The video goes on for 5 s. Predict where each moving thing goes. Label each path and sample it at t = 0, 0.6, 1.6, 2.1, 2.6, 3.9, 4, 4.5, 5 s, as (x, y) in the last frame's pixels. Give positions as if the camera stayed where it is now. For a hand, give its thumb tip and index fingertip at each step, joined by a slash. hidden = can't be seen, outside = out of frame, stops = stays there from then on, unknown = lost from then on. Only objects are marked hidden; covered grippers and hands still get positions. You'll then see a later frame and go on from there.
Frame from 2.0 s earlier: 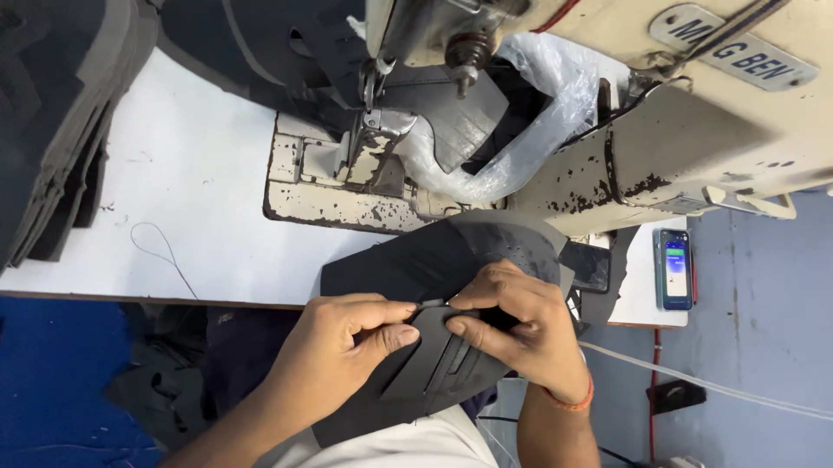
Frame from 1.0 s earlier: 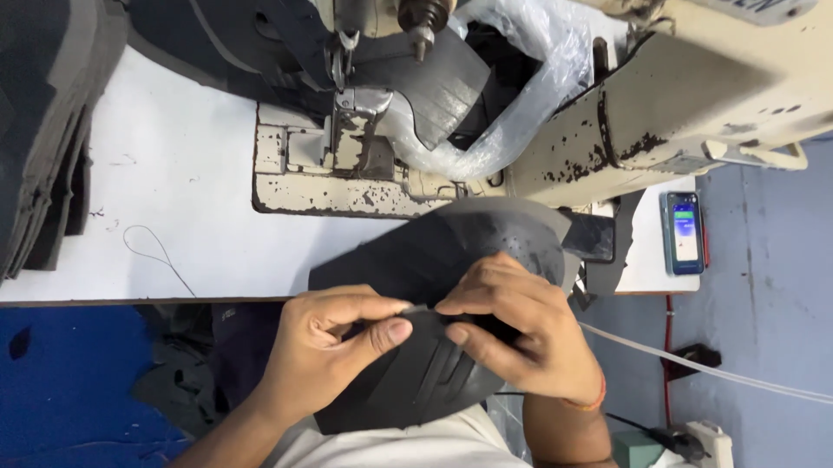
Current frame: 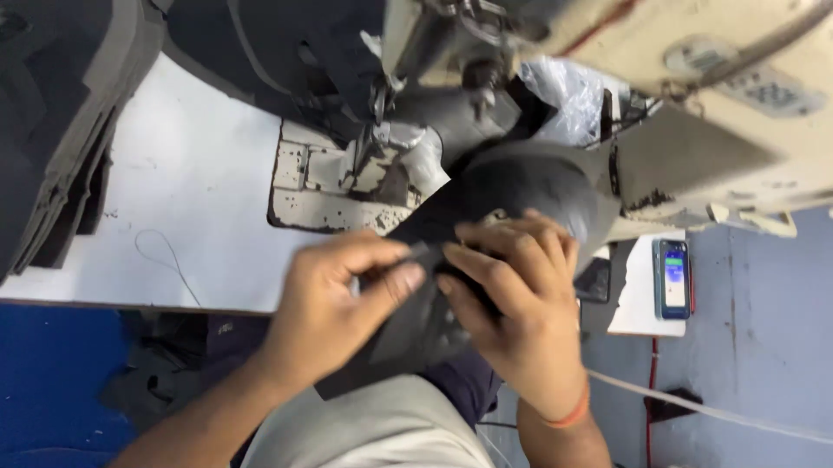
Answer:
black shoe upper with grey edge: (456, 254) (383, 193) (343, 157) (375, 160) (354, 172) (366, 179) (369, 176) (375, 160) (364, 155)
left hand: (418, 274)/(412, 265) (377, 165)/(374, 159) (376, 164)/(372, 156) (382, 164)/(381, 149) (372, 159)/(367, 145) (366, 145)/(364, 136) (366, 151)/(366, 141) (370, 155)/(364, 150) (373, 127)/(373, 109)
right hand: (438, 287)/(449, 259) (409, 177)/(409, 147) (404, 184)/(403, 153) (660, 235)/(708, 235) (477, 36)/(486, 27) (368, 206)/(401, 164) (370, 203)/(402, 160) (395, 195)/(411, 148) (395, 167)/(410, 138)

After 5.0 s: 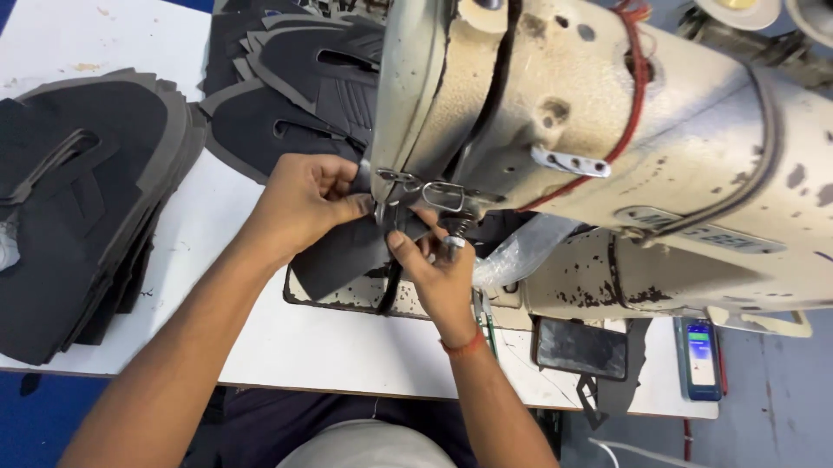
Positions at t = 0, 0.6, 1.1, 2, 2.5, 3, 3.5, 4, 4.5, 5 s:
black shoe upper with grey edge: (364, 227) (364, 218) (361, 206) (346, 191) (297, 319) (329, 287) (336, 287) (333, 256) (302, 245) (274, 251)
left hand: (371, 205)/(372, 188) (376, 233)/(366, 214) (369, 207)/(356, 203) (339, 175)/(334, 174) (374, 347)/(372, 336) (368, 222)/(360, 212) (363, 228)/(341, 189) (363, 204)/(351, 178) (368, 176)/(354, 141) (381, 269)/(376, 266)
right hand: (393, 237)/(408, 208) (402, 261)/(415, 236) (387, 271)/(401, 227) (402, 251)/(405, 218) (398, 276)/(399, 250) (399, 269)/(402, 233) (396, 284)/(403, 239) (390, 277)/(402, 223) (386, 254)/(405, 209) (386, 267)/(405, 223)

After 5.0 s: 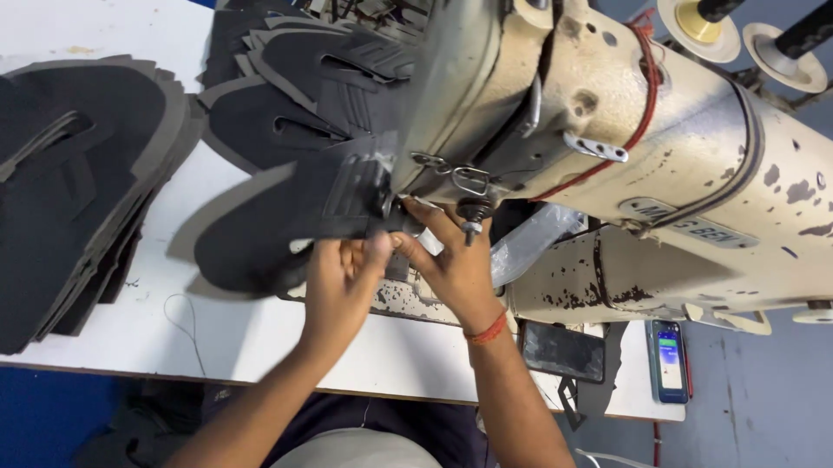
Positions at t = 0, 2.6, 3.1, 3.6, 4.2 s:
black shoe upper with grey edge: (293, 214) (311, 145) stops
black shoe upper with grey edge: (72, 175) outside (257, 220) (272, 208) (334, 381)
small black fabric strip: hidden hidden hidden (522, 189) (531, 221)
left hand: (386, 245)/(380, 244) (19, 150)/(1, 127) (204, 267)/(163, 244) (280, 269)/(255, 242) (283, 434)/(285, 411)

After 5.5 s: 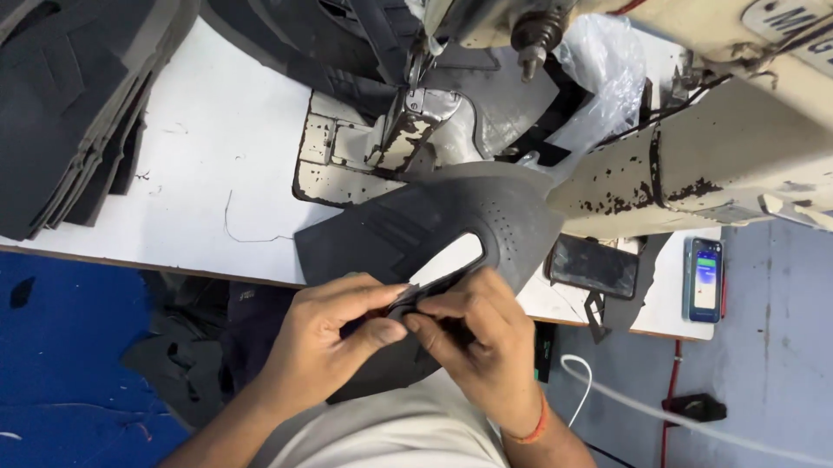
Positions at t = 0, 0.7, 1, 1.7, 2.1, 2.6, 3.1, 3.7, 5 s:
black shoe upper with grey edge: (423, 266) (431, 284) (425, 285) (453, 289) (428, 167) (415, 163) (412, 157) (393, 130) (396, 144)
left hand: (405, 328)/(406, 287) (414, 318)/(412, 292) (401, 333)/(404, 311) (435, 317)/(432, 306) (407, 121)/(402, 130) (408, 112)/(410, 112) (414, 124)/(416, 117) (409, 119)/(404, 118) (394, 115)/(391, 105)
right hand: (411, 323)/(429, 303) (433, 319)/(446, 295) (433, 325)/(445, 312) (450, 316)/(464, 305) (439, 156)/(445, 123) (439, 141)/(438, 106) (460, 167)/(466, 131) (657, 181)/(681, 172) (399, 173)/(428, 147)

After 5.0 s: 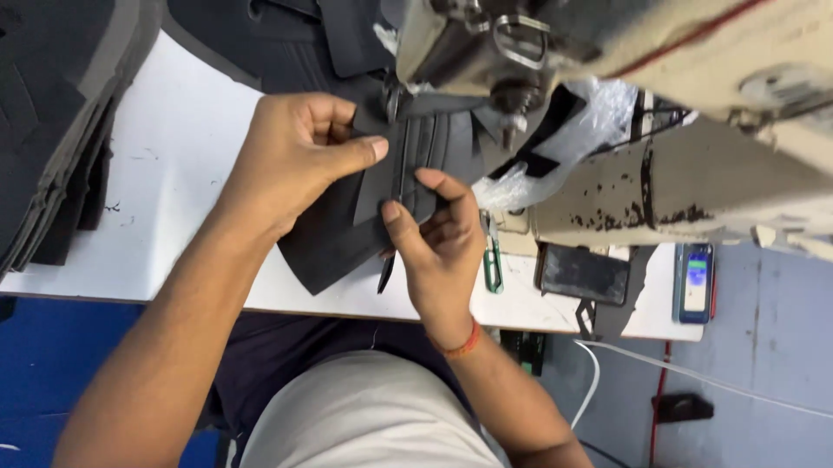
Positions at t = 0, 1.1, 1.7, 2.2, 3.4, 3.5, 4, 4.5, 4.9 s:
black shoe upper with grey edge: (384, 175) (367, 120) (364, 118) (373, 109) (347, 162) (335, 216) (346, 207) (347, 219) (341, 206)
small black fabric strip: (387, 270) (404, 227) (405, 214) hidden hidden hidden hidden hidden hidden
left hand: (381, 147)/(377, 135) (385, 122)/(390, 98) (393, 128)/(394, 102) (378, 127)/(370, 116) (384, 143)/(357, 127) (382, 149)/(349, 154) (390, 148)/(381, 154) (384, 153)/(384, 149) (372, 161)/(367, 136)
right hand: (389, 206)/(418, 175) (417, 153)/(431, 119) (426, 142)/(436, 116) (396, 203)/(420, 150) (460, 177)/(472, 147) (426, 185)/(434, 148) (425, 181)/(424, 150) (420, 185)/(421, 152) (403, 225)/(420, 165)

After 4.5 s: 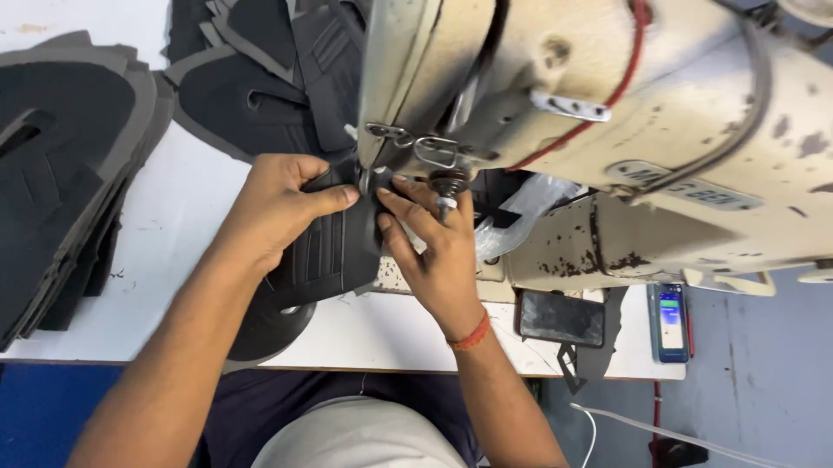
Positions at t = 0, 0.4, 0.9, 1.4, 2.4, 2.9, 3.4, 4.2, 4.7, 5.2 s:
black shoe upper with grey edge: (319, 254) (313, 240) (319, 194) (328, 199) (281, 124) (292, 82) (277, 98) (269, 59) (310, 84) (318, 115)
left hand: (352, 195)/(353, 191) (340, 202)/(337, 181) (349, 162)/(352, 137) (343, 135)/(327, 94) (361, 188)/(354, 204) (366, 152)/(372, 165) (363, 160)/(360, 178) (258, 108)/(243, 65) (280, 123)/(272, 107) (141, 175)/(56, 113)
right hand: (384, 221)/(382, 192) (369, 257)/(382, 203) (376, 231)/(391, 171) (378, 218)/(398, 166) (408, 228)/(394, 193) (423, 233)/(409, 196) (633, 285)/(684, 286) (383, 346)/(381, 337) (377, 332)/(382, 327) (373, 337)/(377, 333)

